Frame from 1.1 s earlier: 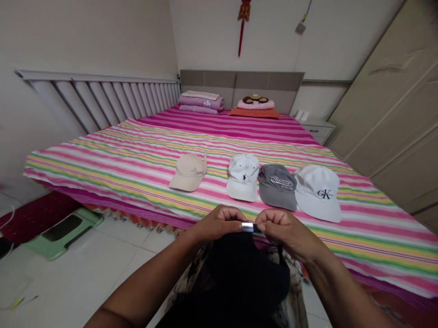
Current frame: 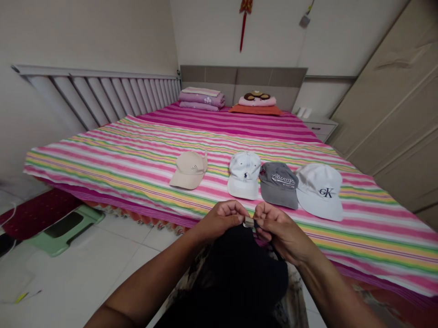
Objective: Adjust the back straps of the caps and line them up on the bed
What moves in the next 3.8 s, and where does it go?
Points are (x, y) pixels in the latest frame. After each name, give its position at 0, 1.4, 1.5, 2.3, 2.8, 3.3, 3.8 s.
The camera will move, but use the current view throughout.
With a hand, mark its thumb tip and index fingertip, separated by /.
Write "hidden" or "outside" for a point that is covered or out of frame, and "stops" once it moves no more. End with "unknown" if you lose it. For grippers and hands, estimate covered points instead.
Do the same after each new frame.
dark navy baseball cap: (248, 269) (251, 271) (250, 271) (247, 273) (247, 275) (246, 278) (249, 272)
left hand: (248, 218)/(245, 216) (240, 224)/(235, 225) (238, 223)/(233, 223) (245, 226)/(240, 229) (250, 231)/(245, 230) (247, 233)/(242, 232) (246, 221)/(243, 227)
right hand: (256, 220)/(260, 217) (249, 233)/(254, 233) (248, 233)/(252, 229) (256, 228)/(261, 238) (256, 227)/(255, 233) (250, 240)/(246, 233) (248, 237)/(250, 235)

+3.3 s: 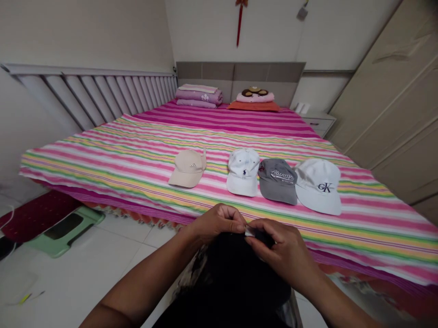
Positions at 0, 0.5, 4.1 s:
left hand: (247, 230)/(242, 229) (246, 218)/(243, 224) unknown

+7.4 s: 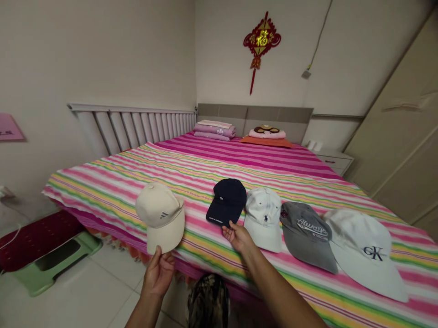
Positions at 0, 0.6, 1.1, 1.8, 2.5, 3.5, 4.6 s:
dark navy baseball cap: (227, 201) (227, 207) (235, 216) stops
beige baseball cap: (161, 216) (182, 218) (235, 262) outside outside outside outside
left hand: (163, 247)/(162, 243) (178, 254)/(175, 254) (222, 322)/(228, 315) (235, 270)/(241, 267) (276, 312)/(275, 301) (301, 321)/(297, 298) (275, 296)/(269, 280)
right hand: (229, 219)/(226, 219) (232, 230)/(228, 230) (272, 264)/(258, 248) outside/(304, 292) outside (299, 324)/(294, 306) (315, 315)/outside

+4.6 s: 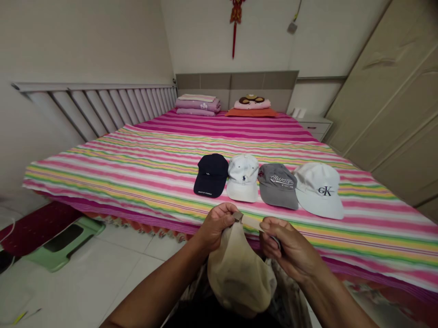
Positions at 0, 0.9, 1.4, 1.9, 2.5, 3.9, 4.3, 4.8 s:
left hand: (235, 218)/(235, 213) (236, 219)/(235, 213) (238, 222)/(237, 214) (239, 223)/(238, 214) (239, 225)/(239, 216) (240, 222)/(240, 213) (233, 217)/(228, 210) (246, 226)/(239, 234)
right hand: (260, 223)/(271, 236) (249, 223)/(253, 230) (248, 221)/(254, 230) (245, 221)/(251, 231) (246, 220)/(251, 231) (246, 228)/(242, 219) (248, 230)/(247, 226) (247, 237)/(241, 231)

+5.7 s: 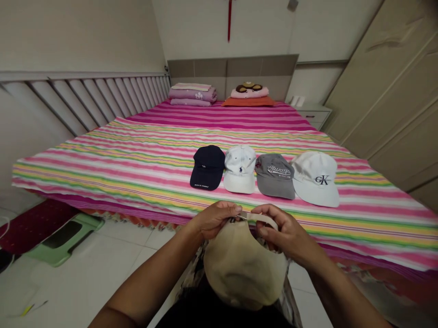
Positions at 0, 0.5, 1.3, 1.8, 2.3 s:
left hand: (242, 208)/(243, 216) (244, 213)/(236, 220) (240, 210)/(234, 218) (240, 213)/(240, 213) (238, 221)/(234, 225)
right hand: (257, 227)/(253, 215) (249, 224)/(246, 224) (250, 226)/(246, 228) (264, 212)/(264, 241) (265, 218)/(260, 234)

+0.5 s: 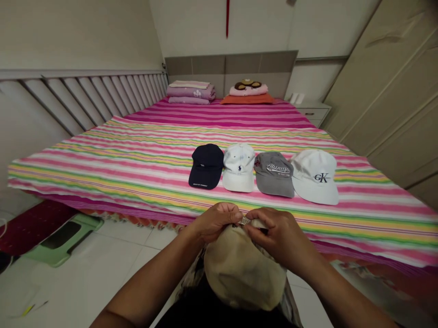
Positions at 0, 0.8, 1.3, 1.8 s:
left hand: (242, 213)/(235, 220) (239, 210)/(233, 218) (239, 213)/(239, 213) (237, 221)/(233, 225)
right hand: (248, 224)/(245, 223) (249, 226)/(245, 228) (263, 211)/(263, 241) (264, 218)/(260, 234)

